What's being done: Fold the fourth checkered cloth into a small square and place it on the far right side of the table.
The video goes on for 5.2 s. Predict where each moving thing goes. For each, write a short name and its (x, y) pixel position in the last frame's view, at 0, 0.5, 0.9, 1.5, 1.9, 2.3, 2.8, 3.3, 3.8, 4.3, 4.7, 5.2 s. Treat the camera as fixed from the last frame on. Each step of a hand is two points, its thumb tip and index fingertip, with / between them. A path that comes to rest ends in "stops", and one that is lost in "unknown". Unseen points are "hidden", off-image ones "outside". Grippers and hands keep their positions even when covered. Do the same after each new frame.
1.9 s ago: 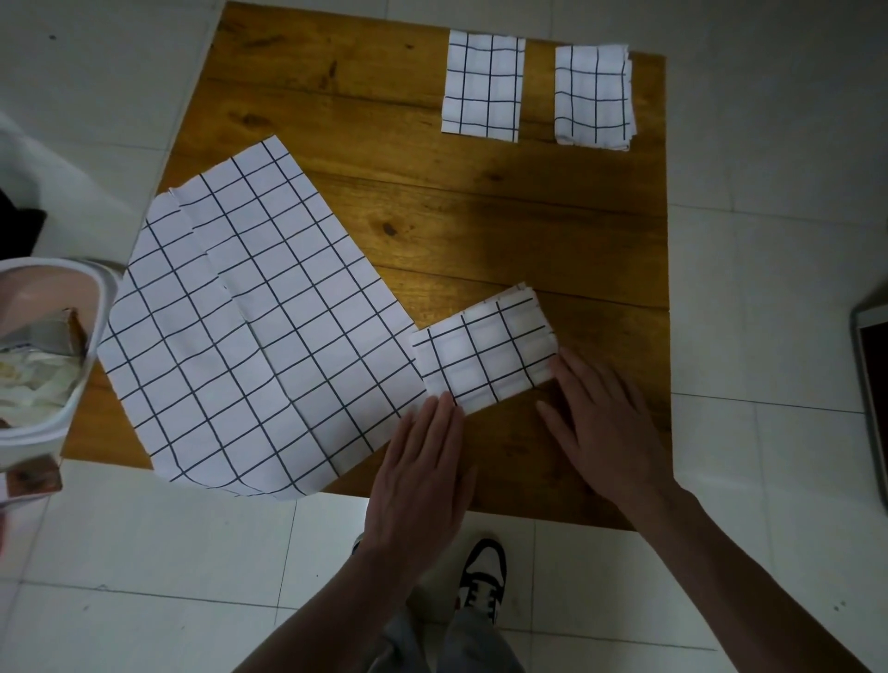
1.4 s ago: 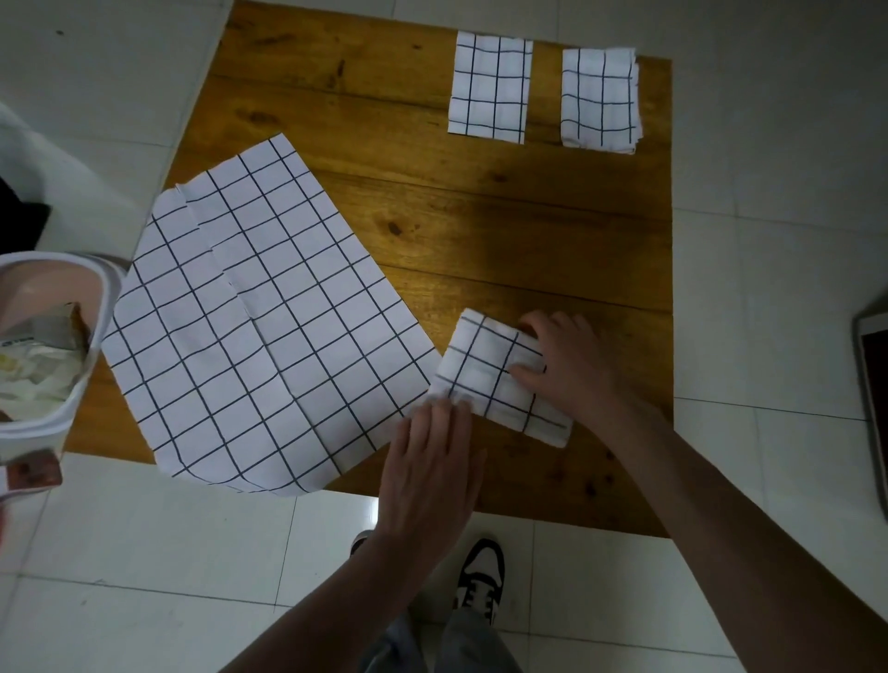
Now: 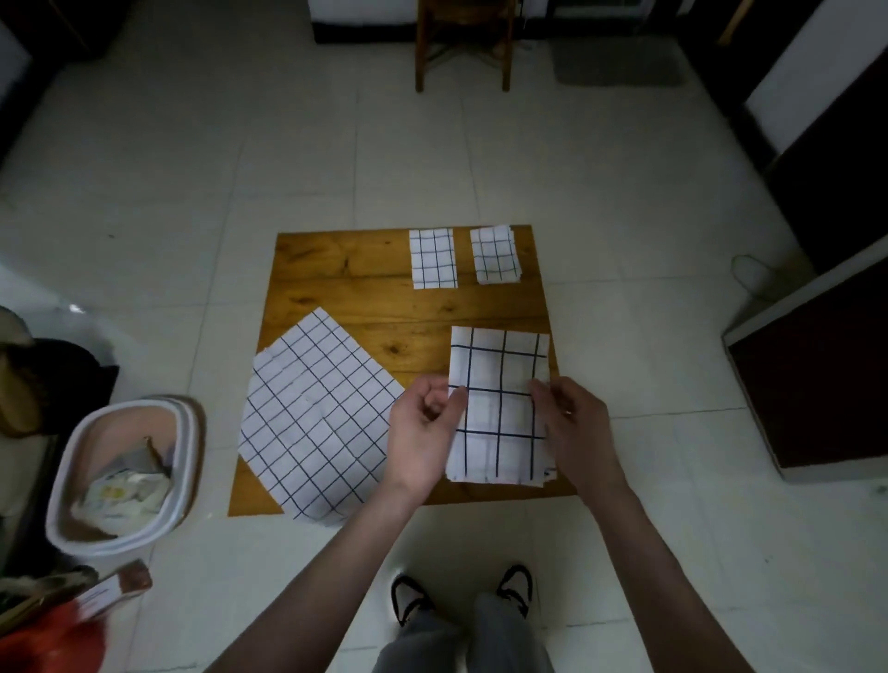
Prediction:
white checkered cloth: (498, 407) (634, 409) (834, 382) outside (831, 145) (770, 62) outside outside outside outside outside outside
left hand: (459, 390)/(457, 396) (587, 381)/(582, 408) (798, 340)/(786, 370) (870, 236)/(861, 250) (801, 119)/(794, 132) (740, 41)/(741, 50) outside outside outside outside outside (283, 22)/(277, 18)
right hand: (532, 381)/(531, 409) (684, 382)/(683, 422) (887, 371)/outside outside (872, 126)/(870, 136) (800, 48)/(805, 50) outside outside outside outside outside outside/(238, 4)

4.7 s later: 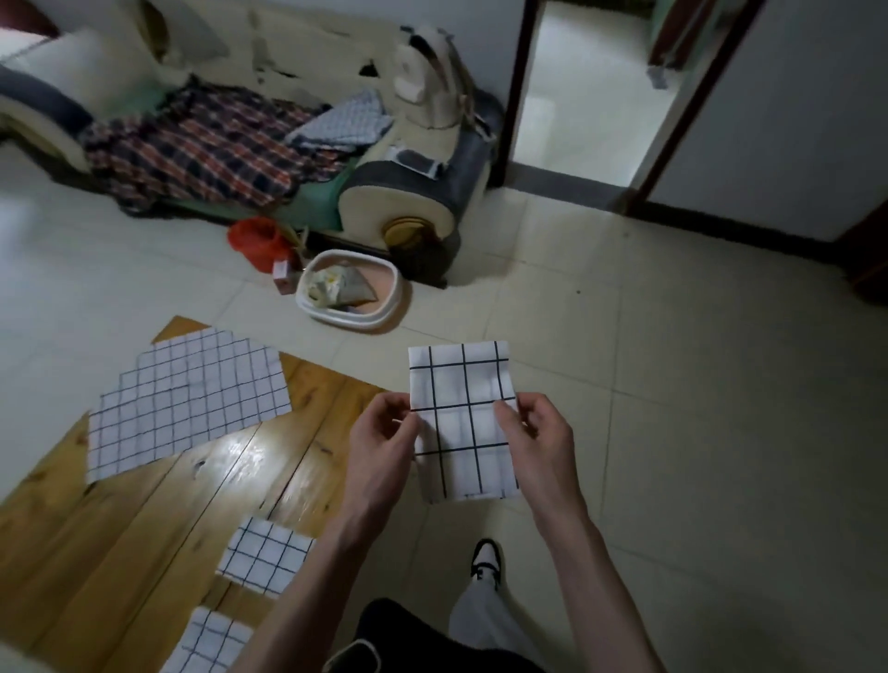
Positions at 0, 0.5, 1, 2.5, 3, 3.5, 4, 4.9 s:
white checkered cloth: (463, 420) (389, 380) (285, 409) (311, 481) stops
left hand: (417, 418)/(422, 409) (347, 394)/(348, 385) (246, 434)/(239, 421) (283, 507)/(279, 506) (280, 497)/(273, 499) (239, 472)/(215, 478) (191, 422)/(151, 429) (259, 226)/(227, 235)
right hand: (499, 403)/(501, 413) (409, 348)/(413, 351) (295, 374)/(297, 375) (309, 462)/(312, 460) (312, 459)/(313, 447) (265, 431)/(253, 408) (223, 361)/(208, 324) (307, 183)/(300, 160)

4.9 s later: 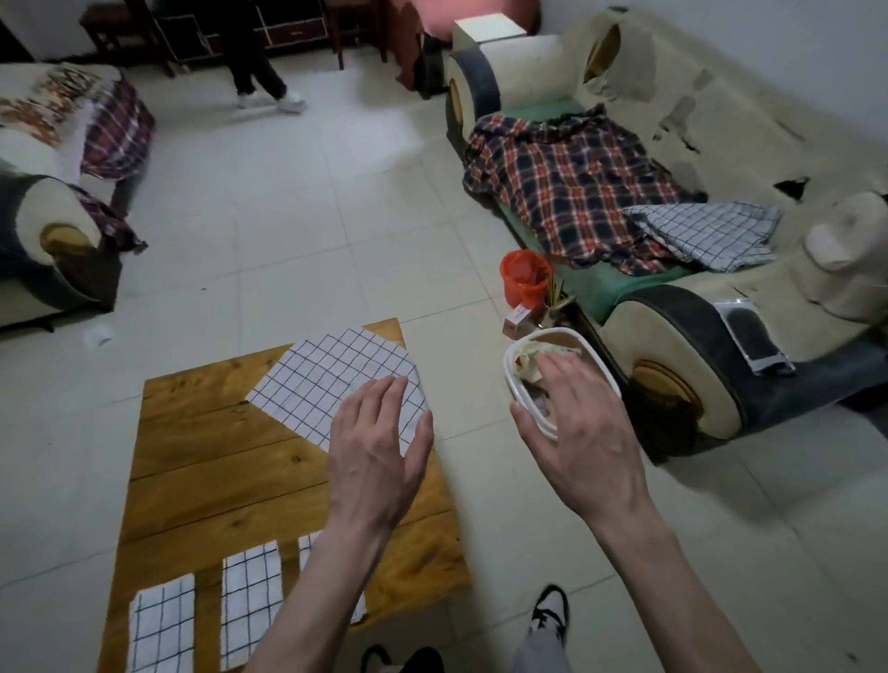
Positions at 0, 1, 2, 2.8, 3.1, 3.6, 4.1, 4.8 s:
left hand: (424, 412)/(399, 383) (429, 254)/(401, 251) (278, 182)/(256, 197) (205, 207)/(189, 234) (184, 231)/(178, 267) (212, 276)/(219, 307) (273, 312)/(291, 329) (333, 368)/(352, 382)
right hand: (519, 404)/(543, 359) (480, 225)/(480, 198) (300, 147)/(281, 135) (191, 157)/(157, 156) (155, 189)/(115, 198) (170, 255)/(132, 281) (231, 311)/(220, 346) (321, 386)/(330, 406)

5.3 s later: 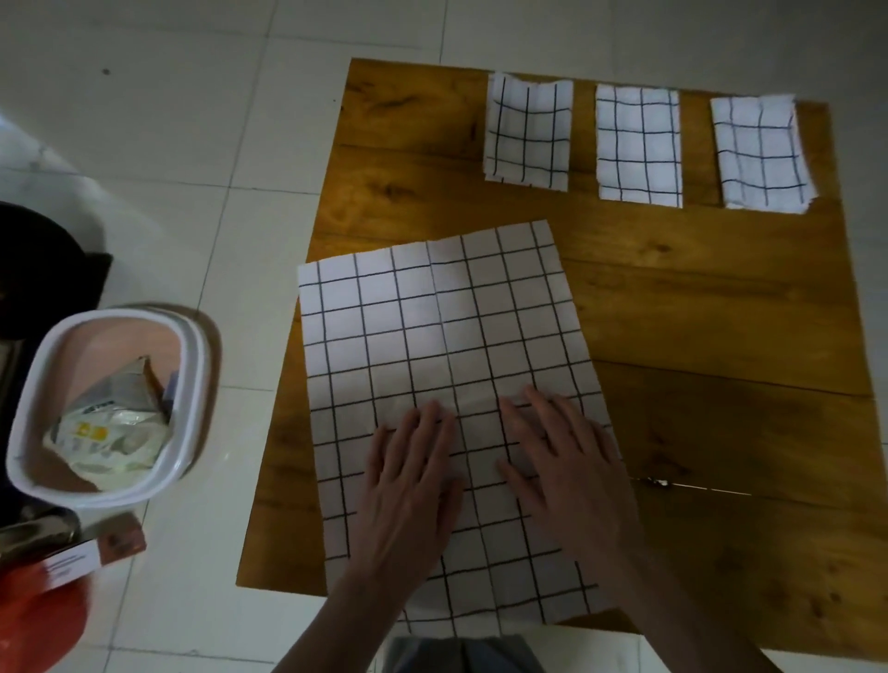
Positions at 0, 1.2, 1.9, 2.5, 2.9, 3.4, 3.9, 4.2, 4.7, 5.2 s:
white checkered cloth: (458, 423) (484, 433) (566, 239) (535, 351) (541, 369) (558, 383) (565, 385) (563, 385) stops
left hand: (455, 476)/(442, 417) (414, 425)/(416, 412) (374, 214)/(406, 194) (391, 466)/(440, 416) (455, 473)/(461, 429) (506, 483)/(506, 423) (511, 482)/(509, 421) (499, 440)/(494, 385) (517, 460)/(483, 385) (519, 462)/(482, 385)
right hand: (506, 460)/(515, 399) (546, 429)/(539, 413) (785, 249)/(770, 200) (703, 514)/(666, 439) (662, 477)/(658, 442) (614, 480)/(647, 437) (584, 472)/(603, 427) (532, 433)/(562, 381) (616, 447)/(662, 402) (621, 443)/(676, 400)

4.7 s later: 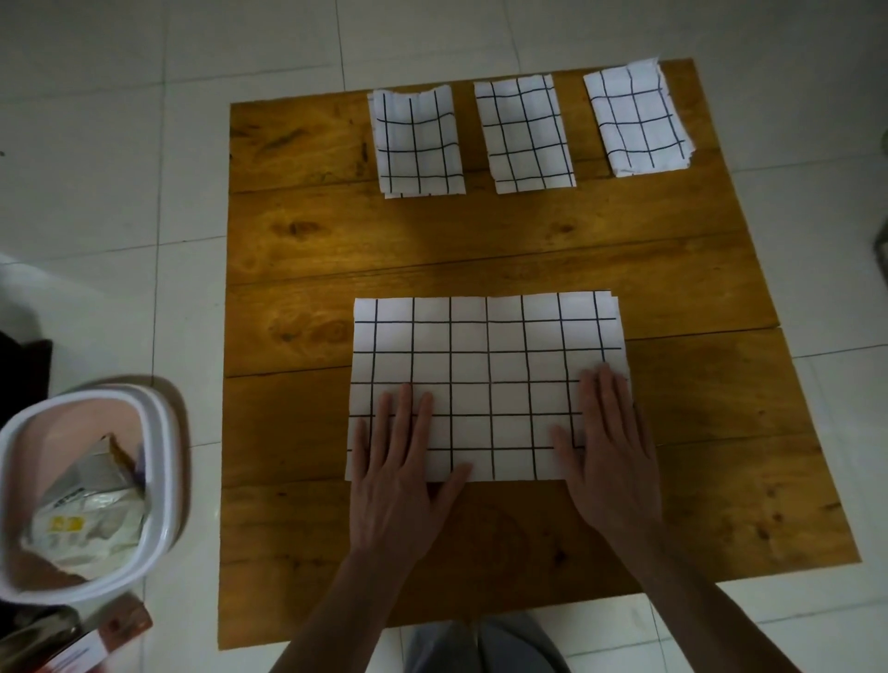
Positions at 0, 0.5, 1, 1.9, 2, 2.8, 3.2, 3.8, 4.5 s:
white checkered cloth: (488, 387) (489, 388) (489, 391) (464, 391) (453, 391) (406, 397) (406, 393) (420, 382) (429, 365)
left hand: (465, 463)/(421, 398) (468, 464)/(420, 398) (484, 474)/(474, 422) (479, 475)/(452, 415) (445, 479)/(412, 431) (355, 491)/(348, 438) (375, 498)/(360, 452) (463, 512)/(440, 458) (432, 491)/(398, 437)
right hand: (555, 428)/(591, 375) (558, 424)/(601, 371) (584, 445)/(657, 425) (542, 435)/(539, 423) (515, 439)/(517, 410) (358, 488)/(368, 441) (421, 434)/(407, 404) (483, 396)/(475, 367) (414, 481)/(417, 424)

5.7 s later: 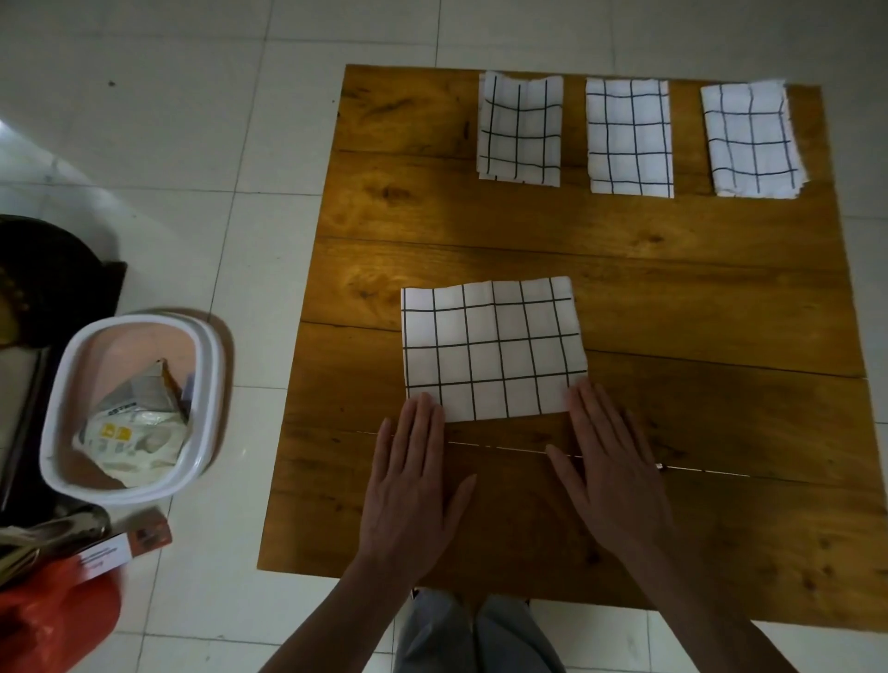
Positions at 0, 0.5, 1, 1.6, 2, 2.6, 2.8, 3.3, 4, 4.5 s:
white checkered cloth: (494, 350) (496, 349) (504, 356) (495, 359) (472, 362) (471, 361) (473, 363) (495, 344) stops
left hand: (473, 470)/(434, 409) (502, 455)/(490, 399) (511, 461)/(501, 406) (499, 452)/(489, 409) (463, 456)/(440, 407) (449, 445)/(443, 409) (455, 443)/(441, 405) (459, 393)/(443, 347) (477, 449)/(463, 398) (479, 451)/(456, 401)
right hand: (551, 441)/(574, 388) (567, 396)/(608, 373) (567, 392)/(604, 375) (538, 405)/(534, 388) (459, 412)/(458, 381) (490, 400)/(482, 363) (524, 384)/(500, 351) (507, 414)/(520, 371) (471, 445)/(480, 391) (496, 443)/(499, 384)

